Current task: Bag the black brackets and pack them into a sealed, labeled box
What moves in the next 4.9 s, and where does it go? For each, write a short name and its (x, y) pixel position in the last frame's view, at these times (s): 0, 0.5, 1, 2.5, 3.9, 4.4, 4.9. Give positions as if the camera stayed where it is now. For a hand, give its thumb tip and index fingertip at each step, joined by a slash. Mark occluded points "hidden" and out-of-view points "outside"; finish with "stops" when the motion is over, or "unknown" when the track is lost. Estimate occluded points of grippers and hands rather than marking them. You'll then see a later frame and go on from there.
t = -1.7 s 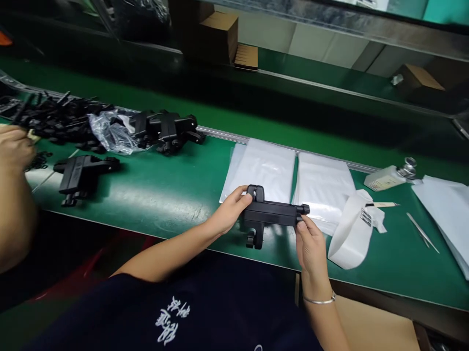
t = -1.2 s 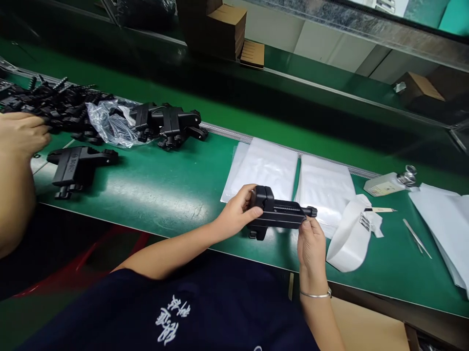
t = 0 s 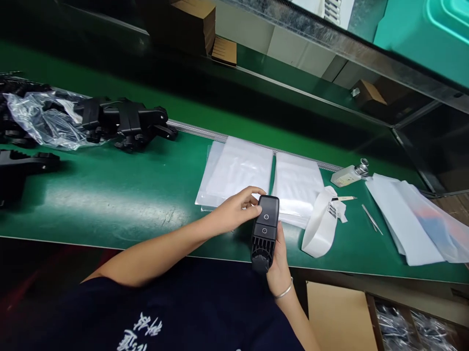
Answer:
black plastic bracket: (265, 231) (265, 227) (252, 222) (219, 206) (219, 206) (219, 206) (241, 223)
white label backing strip: (321, 222) (321, 222) (321, 222) (306, 244) (291, 249) (309, 221) (311, 219)
small barcode label: hidden hidden hidden (330, 212) (323, 211) (341, 183) (239, 218)
left hand: (262, 211)/(268, 195) (237, 242)/(252, 204) (226, 202)/(239, 214) (310, 228)/(315, 213) (277, 263)/(287, 251) (262, 222)/(274, 211) (229, 213)/(235, 199)

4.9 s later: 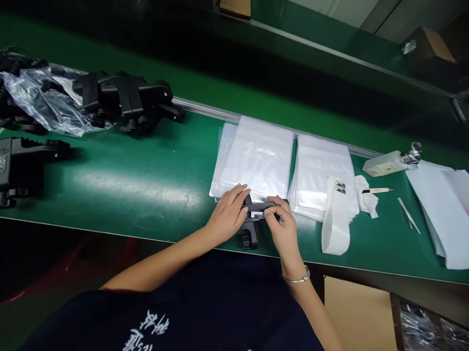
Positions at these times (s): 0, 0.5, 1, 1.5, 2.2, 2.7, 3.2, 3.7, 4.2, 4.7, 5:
black plastic bracket: (256, 214) (257, 217) (257, 217) (258, 215) (255, 214) (257, 210) (269, 216) (286, 214) (280, 209) (286, 213) (285, 215)
small barcode label: (256, 214) (258, 215) (257, 215) (259, 215) (257, 214) (263, 214) (282, 230) (311, 215) (295, 221) (306, 221) (306, 215)
left hand: (245, 207)/(251, 191) (245, 206)/(253, 191) (245, 208)/(251, 190) (248, 220)/(253, 218) (252, 228)/(256, 218) (254, 229)/(260, 218) (246, 196)/(253, 187) (246, 208)/(253, 197) (244, 207)/(251, 196) (239, 200)/(248, 198) (239, 194)/(238, 198)
right hand: (266, 211)/(265, 218) (266, 210)/(265, 217) (265, 210)/(265, 217) (280, 211)/(278, 201) (274, 214)/(273, 200) (274, 215)/(273, 200) (292, 237)/(303, 220) (323, 231)/(336, 215) (306, 235)/(337, 222) (316, 237)/(352, 225) (321, 233)/(345, 215)

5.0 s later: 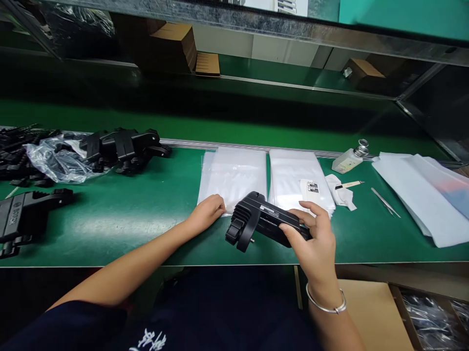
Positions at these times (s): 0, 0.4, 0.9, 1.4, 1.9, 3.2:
black plastic bracket: (265, 219) (265, 221) (264, 223) (305, 249) (277, 249) (247, 263)
clear plastic bag: (237, 179) (237, 181) (238, 181) (235, 188) (235, 190) (263, 265)
left hand: (221, 208)/(221, 212) (217, 195)/(219, 200) (221, 203)/(220, 207) (236, 217)/(236, 222) (238, 221)/(238, 226) (252, 263)/(267, 243)
right hand: (283, 223)/(298, 204) (283, 223)/(297, 204) (282, 223)/(297, 205) (311, 240)/(313, 218) (282, 241)/(286, 216) (269, 263)/(260, 249)

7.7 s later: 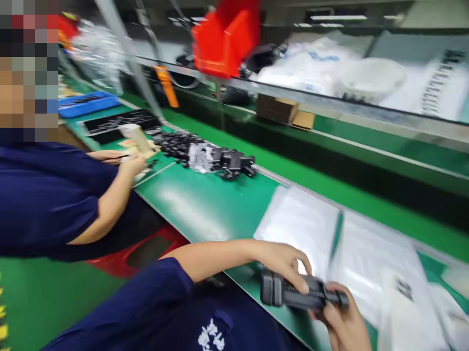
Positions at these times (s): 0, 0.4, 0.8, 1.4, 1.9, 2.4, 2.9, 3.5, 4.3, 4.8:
black plastic bracket: (299, 292) (312, 280) (303, 277) (315, 280) (310, 283) (307, 275) (302, 266) (303, 275) (311, 273) (313, 271)
left hand: (310, 291)/(312, 276) (312, 273)/(304, 252) (303, 274)/(300, 251) (306, 278)/(303, 244) (289, 288)/(304, 247) (299, 278)/(302, 245) (295, 268)/(291, 240) (298, 256)/(293, 241) (310, 249)/(303, 243) (305, 243)/(302, 240)

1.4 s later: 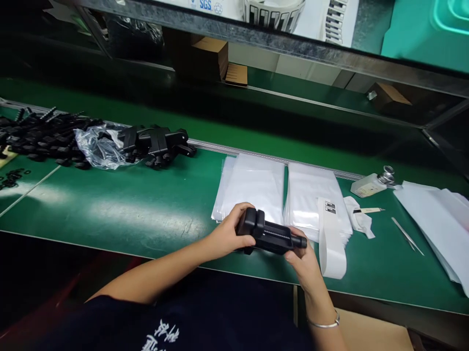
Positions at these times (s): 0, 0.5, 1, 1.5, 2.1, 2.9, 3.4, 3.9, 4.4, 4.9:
black plastic bracket: (267, 235) (260, 240) (257, 233) (256, 228) (259, 236) (267, 231) (268, 227) (265, 227) (242, 200) (272, 232)
left hand: (256, 240)/(254, 208) (245, 254)/(252, 212) (251, 243)/(252, 211) (246, 235)/(242, 210) (248, 224)/(245, 209) (256, 212)/(254, 207) (253, 208)/(254, 204) (249, 208)/(252, 200) (217, 181)/(234, 187) (261, 237)/(268, 195)
right hand: (290, 249)/(291, 226) (278, 253)/(284, 229) (285, 251)/(288, 222) (291, 238)/(285, 230) (290, 251)/(288, 237) (296, 241)/(291, 231) (292, 236)/(288, 230) (293, 228)/(288, 234) (248, 251)/(242, 238) (290, 223)/(269, 215)

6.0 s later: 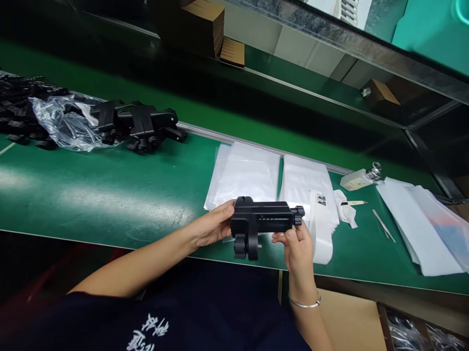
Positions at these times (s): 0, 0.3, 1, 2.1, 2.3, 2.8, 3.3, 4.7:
black plastic bracket: (262, 220) (258, 221) (240, 223) (252, 213) (252, 213) (252, 213) (252, 213) (249, 224)
white label backing strip: (322, 226) (322, 226) (324, 230) (297, 250) (296, 253) (293, 254) (314, 252) (332, 240)
small barcode label: hidden hidden hidden (316, 217) (325, 227) (346, 230) (368, 216) (255, 228)
left hand: (237, 208)/(250, 202) (235, 199)/(248, 206) (243, 191)/(253, 194) (316, 222)/(322, 210) (320, 223)/(317, 222) (307, 228)/(310, 221) (300, 227)/(305, 209) (246, 216)/(255, 206)
right hand: (289, 230)/(283, 218) (280, 228)/(280, 219) (335, 221)/(331, 213) (316, 224)/(312, 224) (325, 229)/(324, 224) (322, 240)/(339, 231) (341, 225)/(358, 216) (263, 224)/(263, 231)

